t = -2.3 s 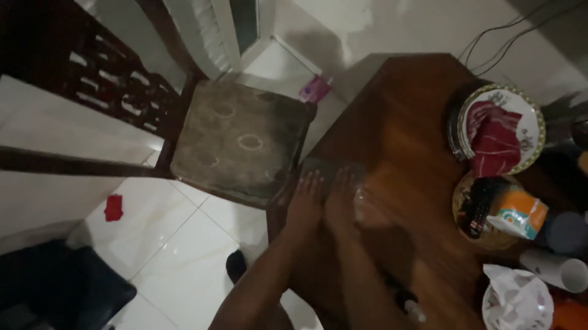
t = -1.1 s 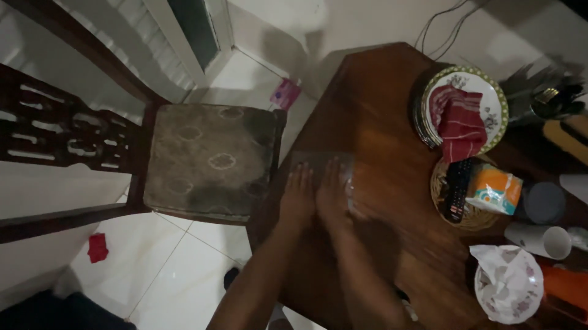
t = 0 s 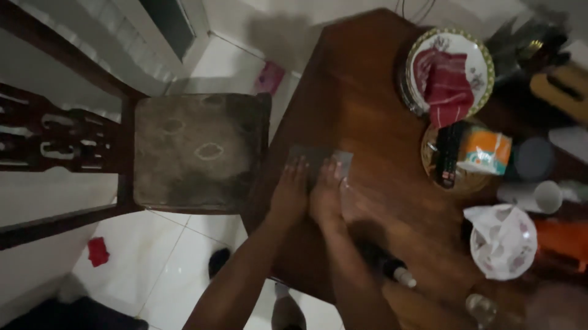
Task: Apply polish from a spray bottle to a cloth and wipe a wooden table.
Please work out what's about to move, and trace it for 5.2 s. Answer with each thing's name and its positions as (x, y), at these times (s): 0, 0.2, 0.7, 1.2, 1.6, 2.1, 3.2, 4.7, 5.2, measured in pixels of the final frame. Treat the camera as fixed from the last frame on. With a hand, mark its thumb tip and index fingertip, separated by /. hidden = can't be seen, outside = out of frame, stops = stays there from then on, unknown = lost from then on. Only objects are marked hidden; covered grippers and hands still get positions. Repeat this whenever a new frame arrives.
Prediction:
folded grey cloth: (318, 169) (317, 171) (292, 218) (313, 193) (334, 151) (349, 103) (322, 179) (324, 179) (314, 185)
left hand: (306, 187)/(305, 165) (303, 194)/(302, 163) (276, 234)/(289, 210) (297, 204)/(310, 183) (316, 161)/(329, 141) (333, 117)/(346, 96) (303, 186)/(321, 170) (303, 187)/(322, 171) (292, 195)/(311, 177)
right hand: (318, 192)/(327, 167) (311, 186)/(327, 164) (275, 232)/(303, 215) (300, 208)/(323, 190) (320, 171)/(341, 151) (338, 119)/(356, 99) (300, 193)/(327, 180) (305, 194)/(331, 176) (294, 199)/(319, 182)

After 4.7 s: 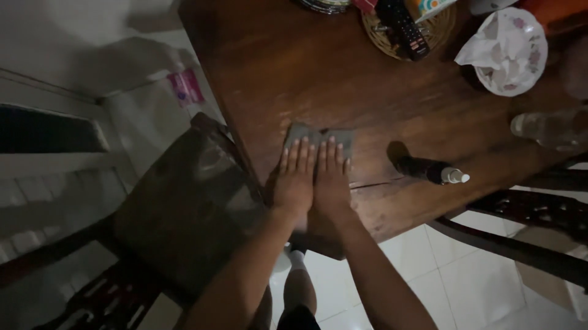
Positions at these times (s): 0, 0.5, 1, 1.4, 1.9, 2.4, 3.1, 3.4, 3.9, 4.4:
folded grey cloth: (318, 149) (314, 163) (317, 114) (318, 90) (320, 106) (311, 176) (323, 140) (333, 107) (337, 115) (342, 185)
left hand: (307, 174)/(309, 145) (306, 188)/(306, 160) (308, 139)/(309, 109) (309, 114)/(311, 85) (309, 130)/(309, 103) (301, 196)/(303, 168) (320, 162)/(316, 135) (332, 132)/(325, 103) (327, 137)/(328, 107) (336, 204)/(340, 178)
right hand: (314, 176)/(322, 141) (310, 191)/(316, 156) (314, 140)/(320, 109) (313, 119)/(323, 86) (315, 132)/(326, 103) (302, 208)/(317, 170) (315, 155)/(332, 136) (322, 122)/(339, 103) (327, 133)/(346, 114) (324, 195)/(345, 181)

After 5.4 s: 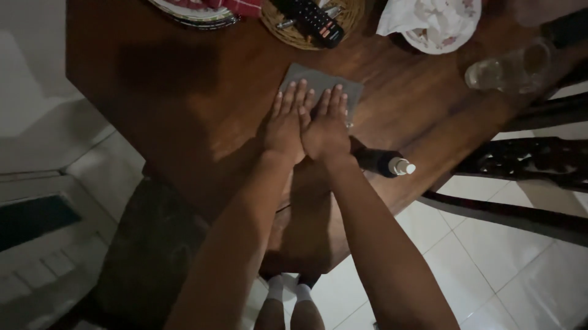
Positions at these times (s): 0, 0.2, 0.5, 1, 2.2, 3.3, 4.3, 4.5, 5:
folded grey cloth: (319, 95) (319, 104) (308, 157) (310, 232) (315, 93) (328, 245) (406, 188) (419, 168) (436, 141)
left hand: (313, 120)/(310, 88) (312, 134)/(308, 101) (307, 181)/(297, 149) (308, 254)/(300, 224) (310, 119)/(304, 84) (330, 270)/(321, 239) (403, 209)/(400, 177) (414, 191)/(412, 161) (430, 163)/(426, 133)
right hand: (302, 105)/(329, 89) (300, 122)/(324, 101) (293, 175)/(313, 148) (298, 251)/(320, 222) (297, 105)/(324, 87) (315, 266)/(337, 235) (391, 197)/(414, 178) (404, 181)/(426, 163) (426, 152)/(448, 133)

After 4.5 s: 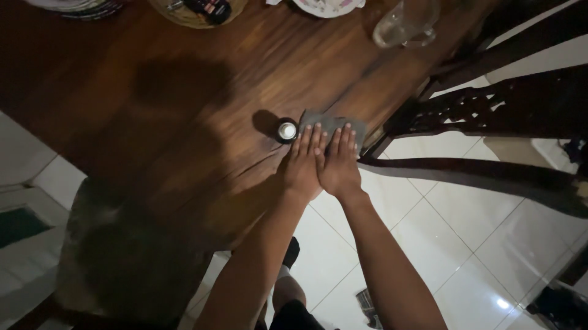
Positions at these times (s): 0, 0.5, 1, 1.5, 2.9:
folded grey cloth: (330, 137) (345, 108) (352, 85) (345, 113) (324, 232)
left hand: (327, 159)/(322, 131) (344, 131)/(337, 102) (349, 111)/(342, 79) (350, 143)/(338, 108) (303, 160)/(273, 114)
right hand: (316, 151)/(339, 131) (333, 119)/(356, 99) (337, 97)/(360, 77) (333, 125)/(353, 101) (338, 247)/(345, 243)

